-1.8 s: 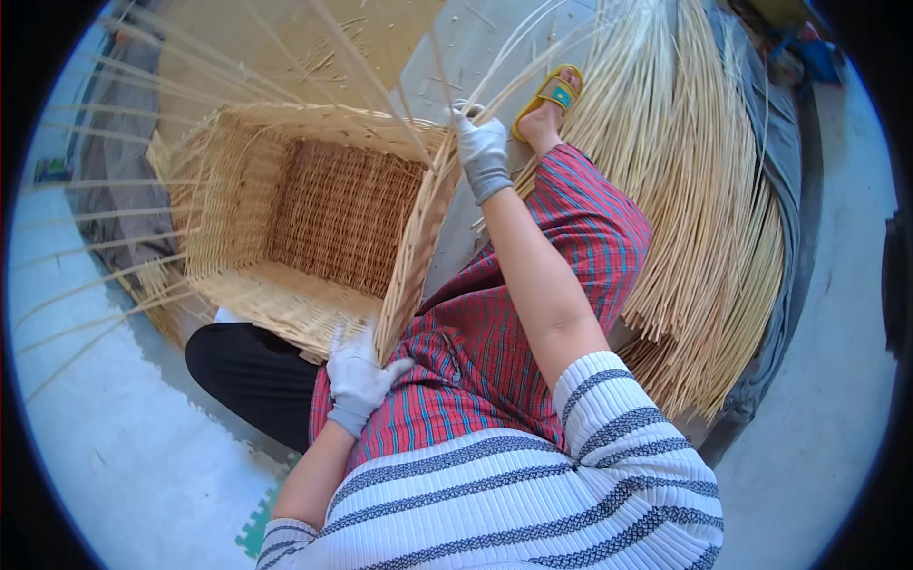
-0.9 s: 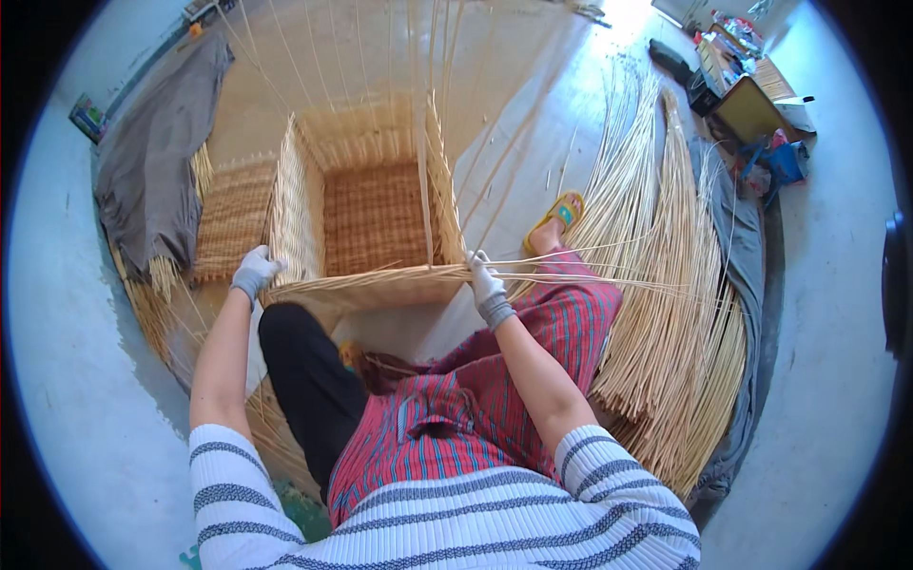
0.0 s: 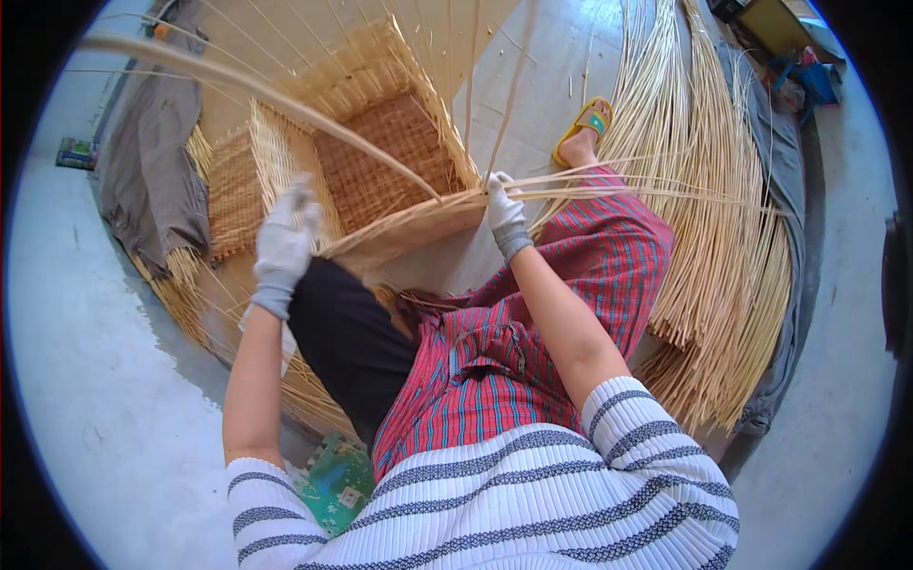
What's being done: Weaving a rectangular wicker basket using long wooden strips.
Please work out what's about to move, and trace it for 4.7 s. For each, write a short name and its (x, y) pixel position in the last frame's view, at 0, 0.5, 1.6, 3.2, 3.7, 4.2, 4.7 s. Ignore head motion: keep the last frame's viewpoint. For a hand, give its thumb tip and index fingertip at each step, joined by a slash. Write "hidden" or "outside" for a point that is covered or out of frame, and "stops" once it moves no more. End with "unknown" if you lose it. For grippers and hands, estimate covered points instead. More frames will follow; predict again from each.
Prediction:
rectangular wicker basket: (368, 154) (357, 172) (354, 158) (361, 161) (360, 158) (356, 163) (353, 161)
left hand: (320, 207)/(305, 182) (416, 229)/(411, 208) (446, 219)/(458, 194) (454, 207)/(462, 192) (459, 216)/(459, 195) (468, 203)/(463, 194) (468, 206)/(458, 199)
right hand: (486, 174)/(486, 187) (479, 185)/(476, 200) (479, 216)/(481, 226) (531, 210)/(538, 204) (532, 177)/(534, 170) (524, 216)/(527, 206) (498, 228)/(491, 213)

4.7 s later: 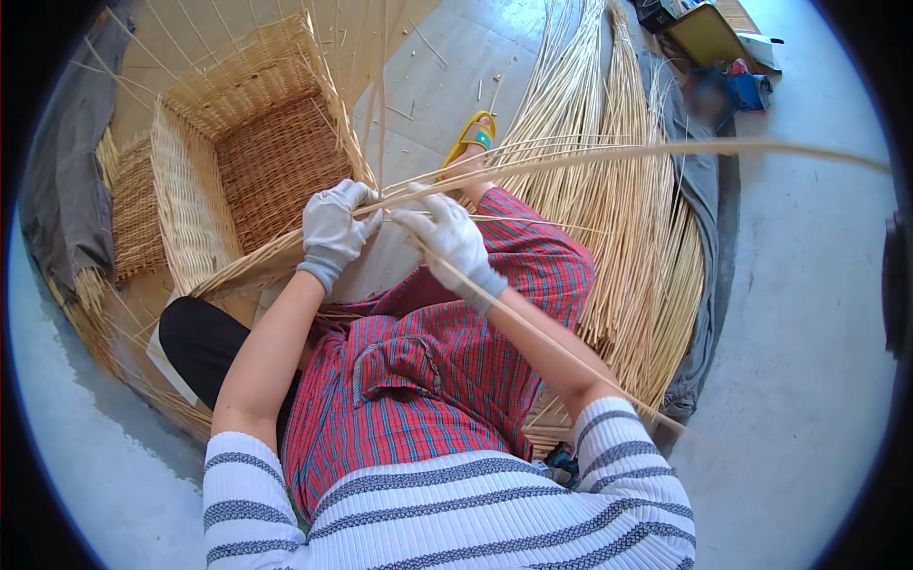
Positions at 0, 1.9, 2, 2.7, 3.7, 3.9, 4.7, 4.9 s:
rectangular wicker basket: (262, 160) (242, 158) (243, 157) (252, 154) (253, 151) (250, 151) (258, 148) (261, 145)
left hand: (380, 211)/(370, 203) (358, 232)/(382, 173) (352, 242)/(381, 178) (355, 233)/(364, 207) (363, 225)/(383, 203) (348, 229)/(376, 206) (356, 224)/(382, 210) (353, 223)/(377, 208)
right hand: (412, 236)/(405, 221) (399, 183)/(393, 171) (389, 182)/(375, 167) (459, 177)/(459, 178) (399, 164)/(360, 142) (349, 131)/(322, 111) (437, 135)/(437, 132) (382, 97)/(379, 94)

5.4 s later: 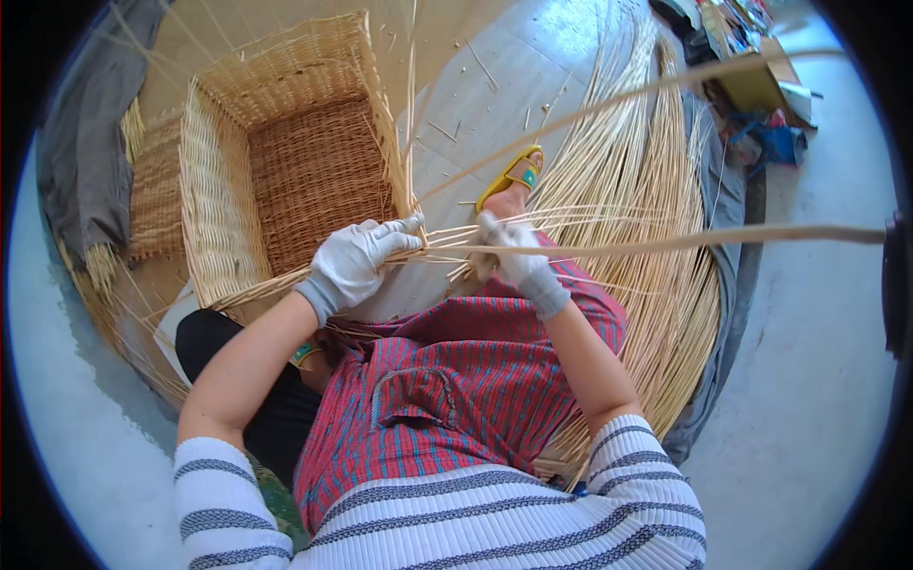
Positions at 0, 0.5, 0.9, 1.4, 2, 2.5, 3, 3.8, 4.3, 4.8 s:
rectangular wicker basket: (300, 165) (321, 169) (320, 170) (292, 177) (295, 175) (306, 192) (296, 182) (294, 181) (294, 204) (286, 212)
left hand: (391, 262)/(411, 244) (409, 258)/(406, 242) (405, 261)/(404, 250) (412, 261)/(419, 222) (417, 262)/(422, 221) (417, 251)/(409, 241) (418, 248)/(410, 239) (408, 256)/(399, 248) (382, 282)/(368, 276) (394, 290)/(390, 243)
right hand: (480, 222)/(475, 242) (469, 224)/(455, 252) (408, 166)/(413, 182) (374, 164)/(334, 130) (392, 194)/(381, 162) (430, 237)/(437, 214) (424, 239)/(418, 217) (404, 228)/(423, 219) (413, 245)/(408, 231) (433, 182)/(434, 164)

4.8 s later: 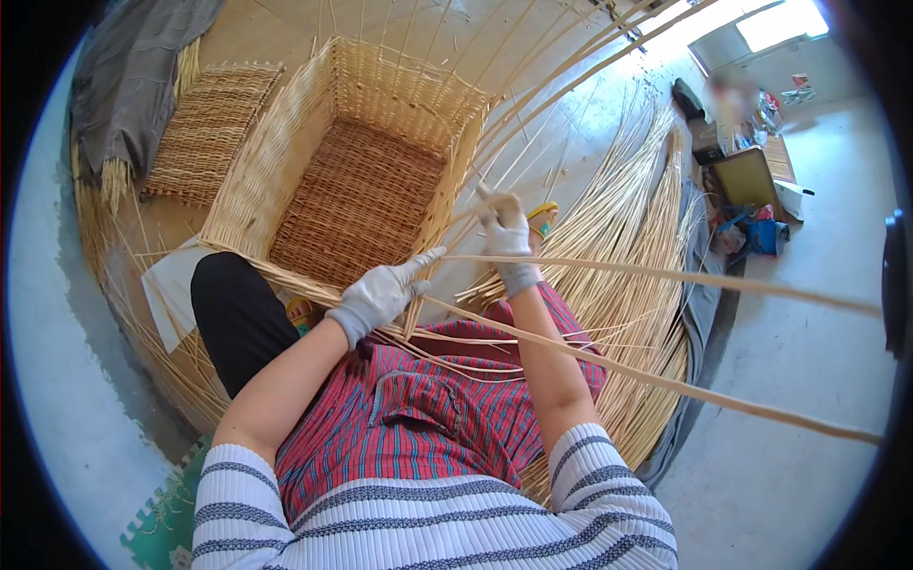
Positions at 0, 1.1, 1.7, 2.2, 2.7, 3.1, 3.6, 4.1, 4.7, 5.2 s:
rectangular wicker basket: (349, 188) (374, 201) (382, 194) (388, 192) (402, 186) (363, 187) (382, 207) (388, 212) (388, 219) (389, 209)
left hand: (428, 287)/(433, 247) (403, 273)/(419, 232) (393, 271)/(407, 229) (391, 276)/(409, 235) (414, 280)/(421, 234) (405, 265)/(403, 247) (389, 308)/(390, 289) (397, 304)/(406, 278) (395, 270)/(404, 277) (422, 278)/(421, 259)
right hand: (481, 206)/(486, 192) (444, 337)/(448, 335) (426, 263)/(444, 240) (441, 229)/(453, 198) (478, 163)/(483, 149) (402, 193)/(407, 203) (412, 237)/(422, 240) (437, 289)/(423, 289) (397, 285)/(452, 246) (489, 240)/(500, 229)

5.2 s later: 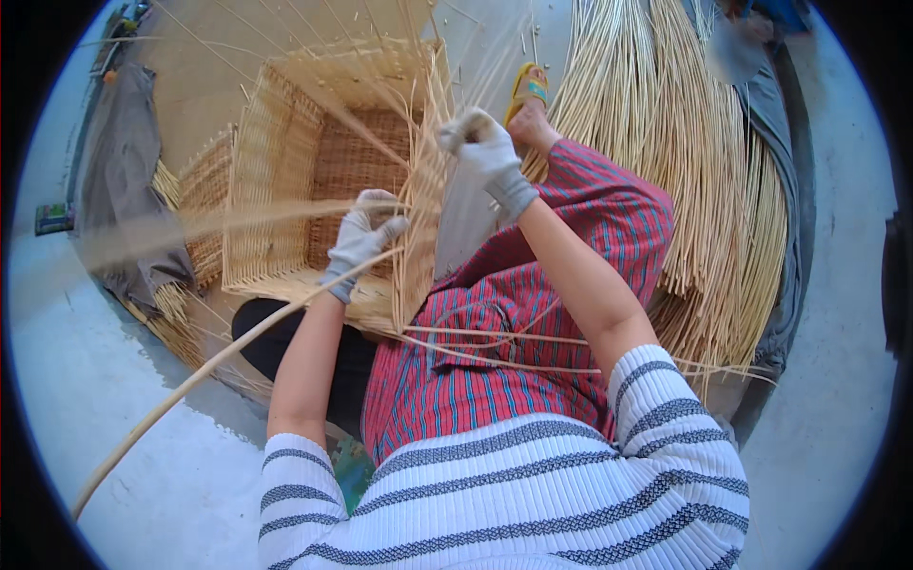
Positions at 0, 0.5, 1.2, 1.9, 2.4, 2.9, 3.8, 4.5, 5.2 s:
rectangular wicker basket: (337, 185) (322, 193) (320, 196) (330, 190) (332, 191) (321, 194) (324, 187) (323, 188) (330, 182)
left hand: (405, 219)/(397, 203) (399, 226)/(399, 205) (391, 230)/(387, 209) (410, 236)/(399, 199) (408, 223)/(395, 185) (389, 211)/(394, 185) (398, 193)/(402, 177) (399, 189)/(391, 160) (411, 184)/(400, 159)
right hand: (438, 147)/(440, 130) (425, 163)/(446, 142) (383, 192)/(348, 155) (411, 155)/(428, 142) (365, 262)/(354, 241) (366, 201)/(381, 144) (443, 107)/(462, 106) (388, 144)/(362, 114) (395, 123)/(416, 119)

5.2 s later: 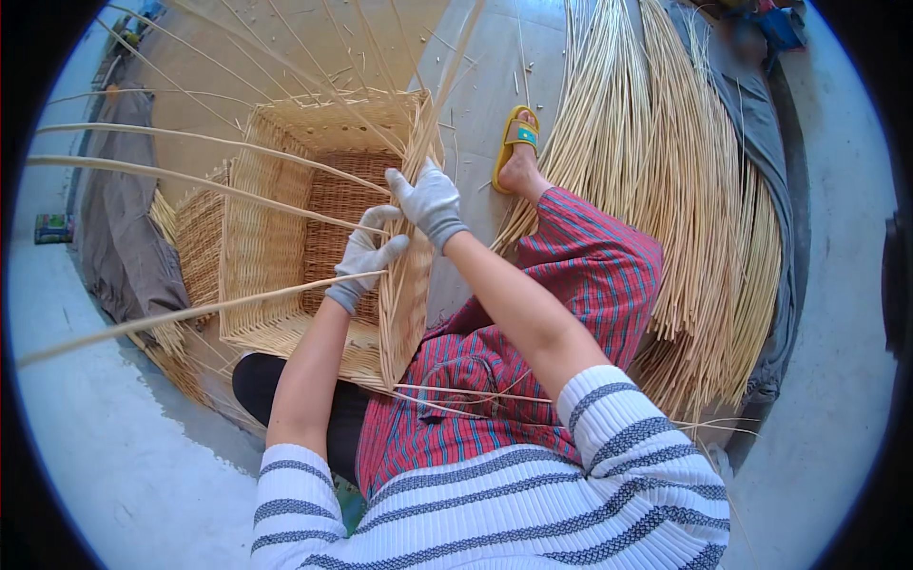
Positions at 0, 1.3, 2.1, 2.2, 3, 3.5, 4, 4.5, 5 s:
rectangular wicker basket: (331, 235) (345, 219) (325, 232) (324, 234) (320, 241) (329, 234) (322, 233) (346, 219) (328, 229)
left hand: (409, 242)/(400, 215) (408, 201)/(404, 183) (406, 208)/(408, 192) (405, 209)/(408, 194) (407, 225)/(402, 190) (410, 203)/(410, 173) (365, 163)/(412, 172) (433, 155)/(434, 148) (405, 174)/(414, 168)
right hand: (395, 177)/(417, 171) (461, 112)/(462, 104) (448, 177)/(450, 160) (443, 178)/(444, 157) (395, 158)/(405, 162) (359, 243)/(353, 231) (376, 176)/(400, 115) (481, 94)/(490, 87) (454, 98)/(494, 95)

